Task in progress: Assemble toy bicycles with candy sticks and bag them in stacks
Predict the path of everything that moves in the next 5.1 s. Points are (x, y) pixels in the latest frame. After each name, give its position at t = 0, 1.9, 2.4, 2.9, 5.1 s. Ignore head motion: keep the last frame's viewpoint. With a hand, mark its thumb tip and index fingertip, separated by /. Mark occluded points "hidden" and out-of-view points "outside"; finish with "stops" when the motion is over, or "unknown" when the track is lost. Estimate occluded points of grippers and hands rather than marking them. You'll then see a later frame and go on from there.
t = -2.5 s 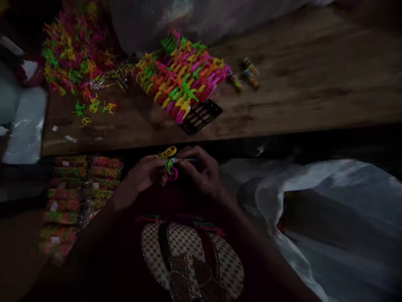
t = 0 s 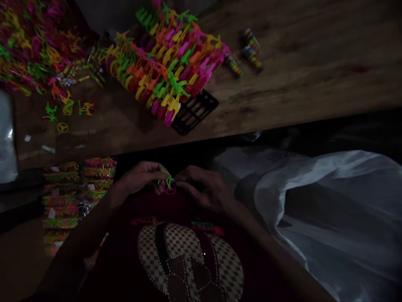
green toy bicycle with yellow and pink wheels: (168, 180) (150, 195) (124, 172) (126, 171) hidden
left hand: (170, 177)/(167, 178) (157, 190)/(158, 196) (117, 165)/(129, 163) (123, 167)/(133, 161) (78, 145)/(83, 147)

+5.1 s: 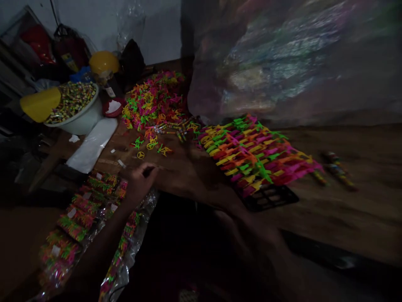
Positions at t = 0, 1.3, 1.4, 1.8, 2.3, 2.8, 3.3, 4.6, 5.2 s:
green toy bicycle with yellow and pink wheels: hidden (188, 188) (190, 190) (196, 196) (197, 200) (240, 208) (329, 207) (286, 184) hidden
yellow toy bicycle with red wheels: (165, 151) (190, 175) (193, 177) (198, 183) (208, 198) (252, 216) (311, 216) (265, 189) hidden
wrapped candy stick: hidden (199, 183) (201, 184) (209, 190) (216, 208) hidden hidden hidden hidden
left hand: (158, 167)/(158, 170) (195, 179)/(191, 182) (199, 180)/(195, 183) (206, 186)/(202, 188) (216, 202)/(205, 207) (243, 225)/(252, 198) (278, 166)/(303, 150) (291, 171)/(306, 149) (296, 177)/(311, 151)
right hand: (210, 211)/(205, 207) (202, 184)/(201, 184) (205, 185)/(203, 185) (210, 192)/(208, 191) (219, 215)/(209, 205) (256, 232)/(246, 219) (291, 202)/(283, 203) (269, 190)/(264, 194) (264, 192)/(255, 186)

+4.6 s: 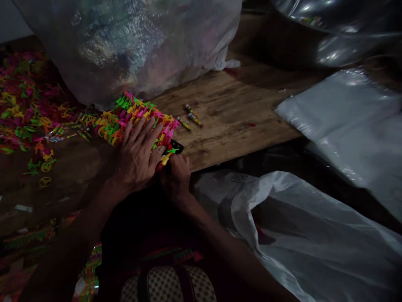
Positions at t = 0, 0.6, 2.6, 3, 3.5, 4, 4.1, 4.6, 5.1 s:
green toy bicycle with red wheels: (33, 168) (33, 168) hidden (37, 176) (23, 187) (53, 178) (52, 179) (51, 188) (65, 191)
wrapped candy stick: hidden hidden hidden hidden hidden hidden (57, 182) (58, 178) (80, 183)
left hand: (161, 147)/(163, 123) (169, 147)/(168, 123) (54, 172)/(47, 169) (38, 174)/(37, 173) (30, 187)/(27, 182) (62, 176)/(66, 174) (59, 177)/(62, 174) (55, 180)/(62, 178) (73, 191)/(82, 185)
right hand: (164, 162)/(163, 167) (163, 165)/(157, 163) (92, 192)/(95, 190) (85, 153)/(84, 153) (81, 157)/(77, 151) (67, 185)/(54, 177) (63, 187)/(48, 183) (65, 182)/(56, 179) (81, 185)/(81, 183)

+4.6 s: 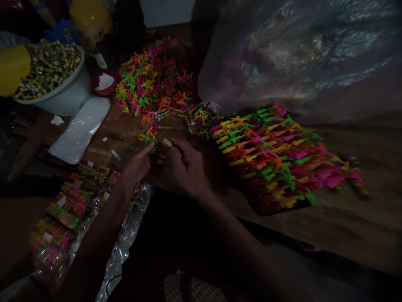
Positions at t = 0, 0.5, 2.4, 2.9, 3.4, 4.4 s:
green toy bicycle with red wheels: (154, 147) (169, 157) hidden hidden outside outside
wrapped candy stick: (168, 143) (180, 159) hidden hidden hidden hidden
left hand: (158, 143)/(162, 144) (176, 162)/(177, 160) unknown
right hand: (172, 149)/(164, 143) (183, 161)/(179, 158) (237, 213)/(232, 207) (294, 213)/(301, 195) outside (384, 216)/(370, 208)

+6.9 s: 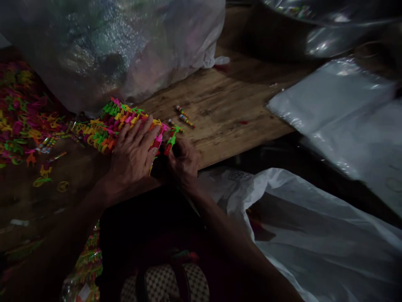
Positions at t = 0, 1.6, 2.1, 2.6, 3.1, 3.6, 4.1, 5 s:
orange toy bicycle with green and pink wheels: hidden hidden hidden (26, 180) (10, 192) (67, 183) (54, 187) (78, 205)
wrapped candy stick: hidden hidden hidden hidden (57, 173) (67, 173) (52, 183) (87, 202)
left hand: (153, 148)/(160, 126) (18, 189)/(9, 179) unknown

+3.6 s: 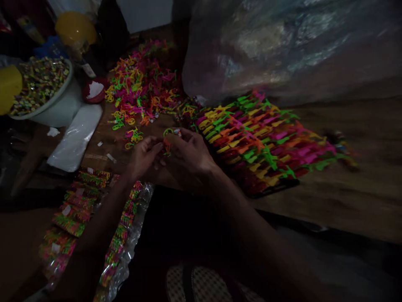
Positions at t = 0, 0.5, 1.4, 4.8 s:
orange toy bicycle with green and pink wheels: (168, 142) (162, 139) (176, 165) hidden
wrapped candy stick: (177, 133) (170, 134) (189, 167) hidden
left hand: (164, 143)/(163, 145) (168, 151)/(164, 143) (180, 168)/(182, 167) unknown
right hand: (165, 135)/(165, 137) (154, 131)/(161, 144) (186, 167)/(183, 167) outside

